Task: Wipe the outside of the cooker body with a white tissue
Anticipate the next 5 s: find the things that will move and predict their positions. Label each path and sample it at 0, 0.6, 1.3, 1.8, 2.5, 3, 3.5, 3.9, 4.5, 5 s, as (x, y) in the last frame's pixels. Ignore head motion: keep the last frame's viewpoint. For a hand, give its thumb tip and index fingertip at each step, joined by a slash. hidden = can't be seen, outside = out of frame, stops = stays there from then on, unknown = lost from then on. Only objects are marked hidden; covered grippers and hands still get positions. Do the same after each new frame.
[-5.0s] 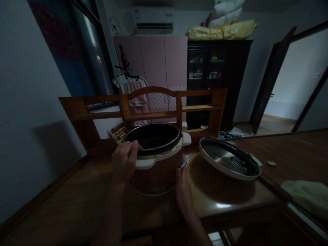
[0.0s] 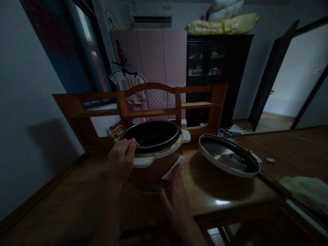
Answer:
white tissue: (174, 168) (180, 167) (173, 163) (179, 170) (182, 169) (185, 174) (189, 177) (184, 181) (186, 182) (188, 182)
right hand: (163, 187)/(177, 167) (167, 182)/(182, 164) (158, 188)/(173, 162) (163, 193)/(179, 173) (170, 187)/(181, 171) (185, 186)/(183, 180) (198, 185)/(196, 175) (190, 182)/(185, 174) (192, 185)/(187, 174) (198, 186)/(190, 182)

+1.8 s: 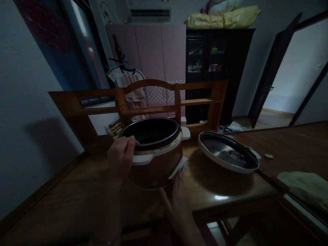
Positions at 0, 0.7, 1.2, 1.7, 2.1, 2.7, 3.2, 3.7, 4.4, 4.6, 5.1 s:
white tissue: (179, 167) (182, 166) (185, 171) (189, 174) (184, 178) (185, 178) (188, 179) (192, 177) (194, 174) stops
right hand: (163, 190)/(179, 170) (170, 184)/(180, 168) (185, 182)/(183, 177) (198, 181)/(196, 172) (190, 178)/(185, 171) (191, 181)/(186, 171) (197, 182)/(190, 178) (194, 175)/(192, 178) (199, 177)/(197, 174) (199, 175)/(198, 174) (198, 172)/(195, 171)

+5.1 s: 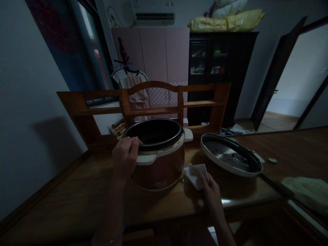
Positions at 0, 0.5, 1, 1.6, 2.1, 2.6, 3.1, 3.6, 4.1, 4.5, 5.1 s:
white tissue: (196, 176) (198, 177) (201, 175) (190, 155) (192, 158) (190, 156) (187, 151) (188, 150) (188, 150) (185, 156) (186, 151)
right hand: (200, 174)/(197, 173) (201, 175)/(197, 176) (205, 173)/(199, 173) (185, 161)/(180, 159) (196, 159)/(193, 151) (188, 161)/(186, 154) (183, 159)/(187, 150) (185, 155)/(188, 147) (183, 155)/(188, 147) (178, 165)/(188, 153) (180, 157)/(190, 147)

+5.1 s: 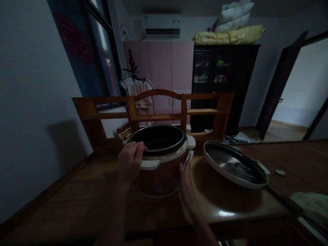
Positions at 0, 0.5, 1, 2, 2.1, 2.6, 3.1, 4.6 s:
white tissue: (189, 159) (186, 167) (190, 157) (185, 164) (186, 164) (185, 163) (189, 154) (187, 162)
right hand: (183, 164)/(192, 154) (177, 177)/(189, 164) (187, 163)/(191, 155) (178, 173)/(189, 161) (179, 171)/(189, 159) (179, 172)/(188, 160) (187, 159)/(193, 149) (180, 170)/(191, 159)

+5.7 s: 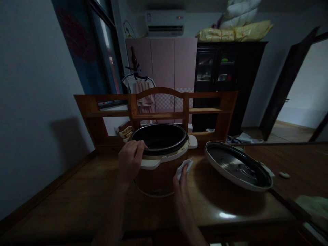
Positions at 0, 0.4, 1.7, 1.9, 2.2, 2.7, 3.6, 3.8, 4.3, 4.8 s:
white tissue: (184, 168) (191, 162) (192, 156) (192, 163) (188, 163) (189, 166) (191, 167) (189, 160) (191, 159) (185, 168)
right hand: (177, 178)/(188, 165) (185, 169)/(193, 161) (184, 162)/(194, 153) (185, 170)/(194, 161) (179, 174)/(191, 160) (179, 176)/(191, 164) (183, 175)/(193, 164) (182, 171)/(191, 157) (187, 166)/(193, 157) (176, 180)/(189, 165)

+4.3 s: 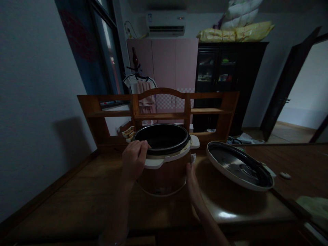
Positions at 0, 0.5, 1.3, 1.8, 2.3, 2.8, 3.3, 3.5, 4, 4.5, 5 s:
white tissue: (193, 159) (187, 167) (193, 163) (189, 163) (192, 164) (189, 163) (190, 164) (188, 163) (193, 155) (190, 168) (193, 156)
right hand: (189, 165)/(194, 157) (179, 179)/(191, 164) (187, 171)/(194, 162) (181, 175)/(192, 160) (184, 174)/(194, 163) (180, 175)/(192, 161) (181, 175)/(193, 162) (177, 176)/(191, 161) (190, 164)/(194, 155) (182, 175)/(192, 165) (184, 163)/(193, 153)

